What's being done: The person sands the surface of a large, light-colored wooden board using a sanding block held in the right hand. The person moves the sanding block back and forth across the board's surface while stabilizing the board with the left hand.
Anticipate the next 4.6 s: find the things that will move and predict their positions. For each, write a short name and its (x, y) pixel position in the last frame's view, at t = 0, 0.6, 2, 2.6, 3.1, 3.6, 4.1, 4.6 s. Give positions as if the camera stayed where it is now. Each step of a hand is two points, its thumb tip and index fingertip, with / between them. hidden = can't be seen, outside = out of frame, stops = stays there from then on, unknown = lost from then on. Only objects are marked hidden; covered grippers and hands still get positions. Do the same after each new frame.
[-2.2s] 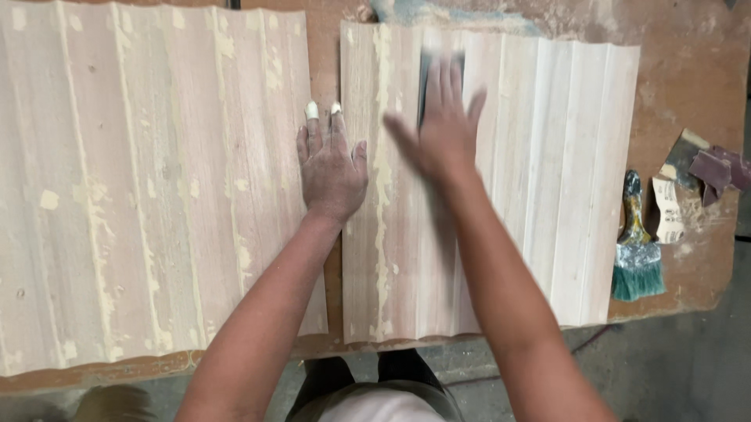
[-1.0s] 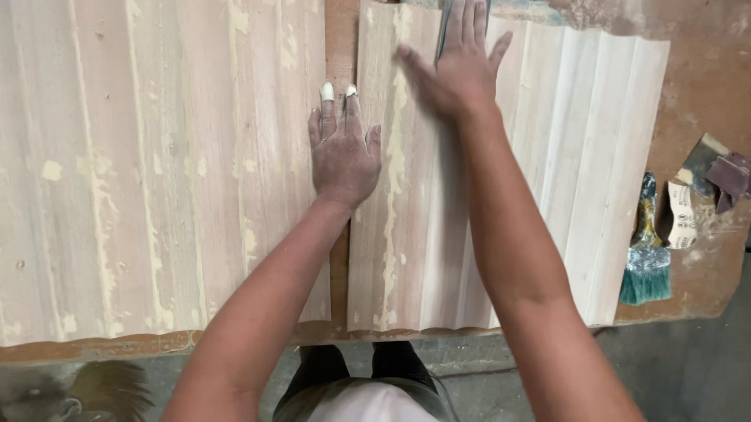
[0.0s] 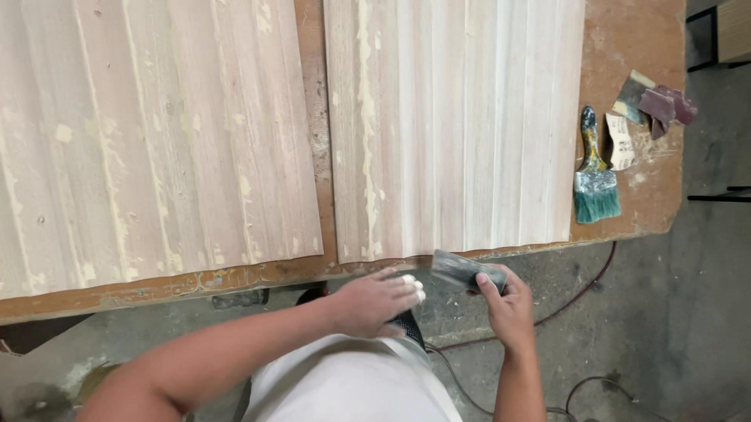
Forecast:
dark gray sanding block: (467, 273) (440, 92) (419, 19) (412, 0) (414, 23) outside outside outside
left hand: (409, 336)/(425, 299) (441, 118)/(440, 77) (485, 60)/(424, 15) (484, 44)/(422, 1) (488, 50)/(426, 12) (485, 28)/outside (486, 38)/outside (493, 25)/outside
right hand: (481, 273)/(475, 275) (477, 74)/(478, 70) (466, 15)/outside stops

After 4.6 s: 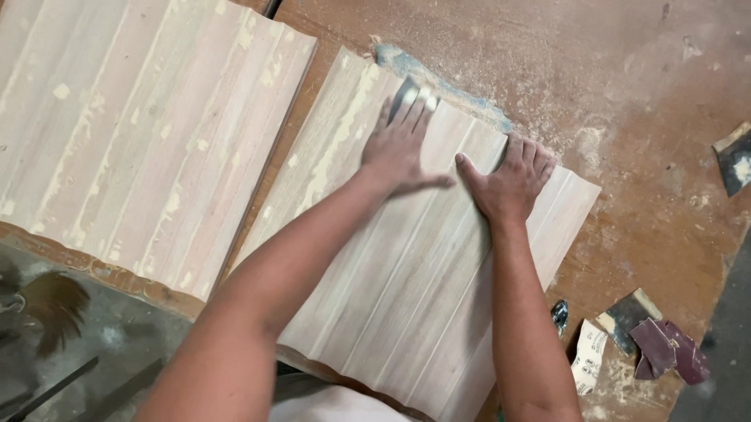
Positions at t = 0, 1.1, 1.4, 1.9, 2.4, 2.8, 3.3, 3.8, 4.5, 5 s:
dark gray sanding block: (411, 109) (421, 117) (424, 114) (405, 148) (422, 112) (379, 182) (387, 170) (413, 124) (384, 186) (359, 241)
left hand: (463, 185)/(431, 114) (466, 152)/(436, 110) (465, 141)/(440, 103) (441, 182)/(423, 143) (457, 139)/(444, 106) (421, 215)/(401, 179) (440, 222)/(409, 168) (468, 182)/(433, 120) (437, 255)/(405, 189) (399, 310)/(382, 225)

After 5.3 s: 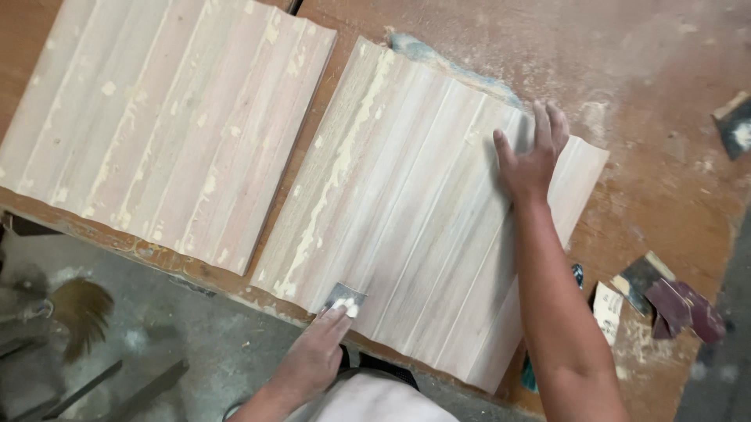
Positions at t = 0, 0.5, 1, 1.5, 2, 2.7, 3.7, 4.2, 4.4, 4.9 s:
dark gray sanding block: (338, 311) (251, 371) (256, 341) (270, 317) (257, 373) (326, 414) outside outside outside (325, 316)
light fluted wooden board: (428, 213) (428, 213) (417, 193) (435, 201) (447, 209) stops
left hand: (334, 344)/(351, 315) (247, 321)/(207, 281) (264, 306)/(245, 257) (279, 292)/(264, 252) (257, 327)/(266, 309) (279, 382)/(286, 351) outside/(419, 365) (367, 359)/(352, 300) (339, 392)/(332, 347) (322, 223)/(315, 187)
right hand: (499, 130)/(536, 104) (470, 341)/(496, 314) (463, 357)/(501, 340) (482, 359)/(510, 347) outside/(417, 400) outside/(325, 395) outside outside outside/(456, 396) (317, 331)/(328, 287)

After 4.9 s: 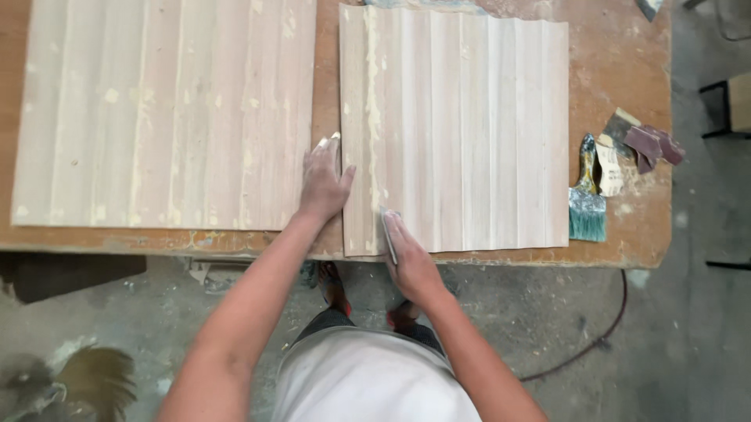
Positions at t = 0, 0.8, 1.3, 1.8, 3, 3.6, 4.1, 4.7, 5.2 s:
dark gray sanding block: (390, 238) (408, 163) (411, 142) (410, 136) (405, 23) (385, 47) (376, 219) (377, 226) (381, 181)
left hand: (356, 166)/(337, 139) (352, 151)/(340, 123) (350, 150)/(339, 125) (348, 149)/(339, 125) (350, 150)/(332, 122) (347, 147)/(333, 122) (348, 147)/(338, 125) (357, 116)/(330, 86) (359, 119)/(335, 86)
right hand: (387, 253)/(384, 214) (383, 172)/(405, 144) (388, 151)/(407, 125) (389, 144)/(405, 120) (384, 29)/(404, 7) (370, 52)/(378, 25) (340, 244)/(370, 198) (329, 245)/(371, 210) (332, 199)/(373, 162)

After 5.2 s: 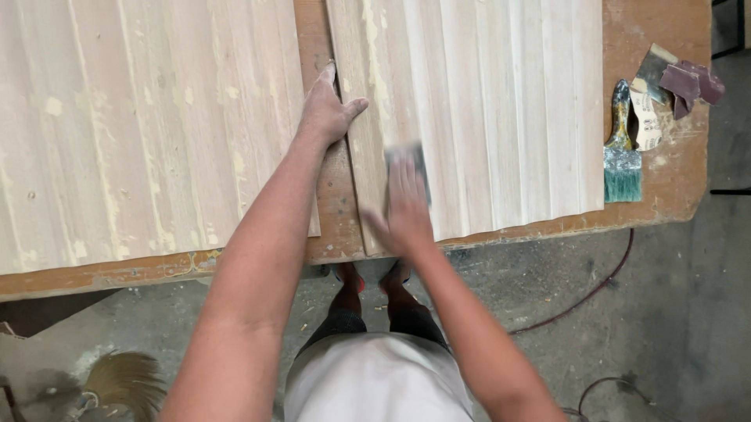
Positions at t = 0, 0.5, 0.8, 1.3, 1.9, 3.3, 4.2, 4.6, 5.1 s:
dark gray sanding block: (407, 176) (407, 151) (413, 231) (408, 195) (402, 168) (410, 208) (414, 221) (409, 164) (411, 194)
left hand: (367, 100)/(333, 63) (368, 101)/(335, 63) (368, 100)/(329, 63) (368, 101)/(322, 61) (368, 101)/(319, 53) (368, 103)/(317, 54) (369, 103)/(315, 51) (369, 103)/(310, 46) (368, 105)/(311, 45)
right hand: (357, 206)/(393, 152) (343, 180)/(392, 129) (366, 268)/(402, 217) (361, 219)/(398, 174) (349, 201)/(394, 150) (368, 244)/(398, 193) (367, 263)/(402, 209) (354, 206)/(395, 150) (356, 242)/(397, 179)

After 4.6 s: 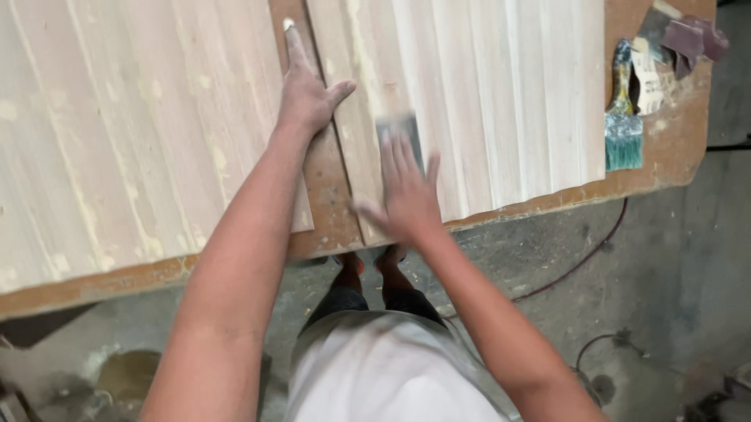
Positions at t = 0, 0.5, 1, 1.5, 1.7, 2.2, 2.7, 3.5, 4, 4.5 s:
dark gray sanding block: (400, 148) (404, 181) (374, 24) (476, 78) (484, 139) (448, 231) (404, 202) (420, 237) (411, 223) (397, 185)
left hand: (353, 83)/(284, 23) (352, 86)/(285, 23) (340, 75)/(283, 32) (436, 218)/(407, 163) (487, 293)/(442, 245) (457, 255)/(447, 215) (430, 232)/(413, 190) (494, 265)/(425, 227) (494, 229)/(419, 198) (482, 195)/(410, 167)
right hand: (345, 197)/(384, 134) (350, 234)/(388, 165) (362, 61)/outside (536, 60)/(484, 57) (490, 130)/(480, 129) (463, 122)/(456, 102) (447, 107)/(449, 61) stops

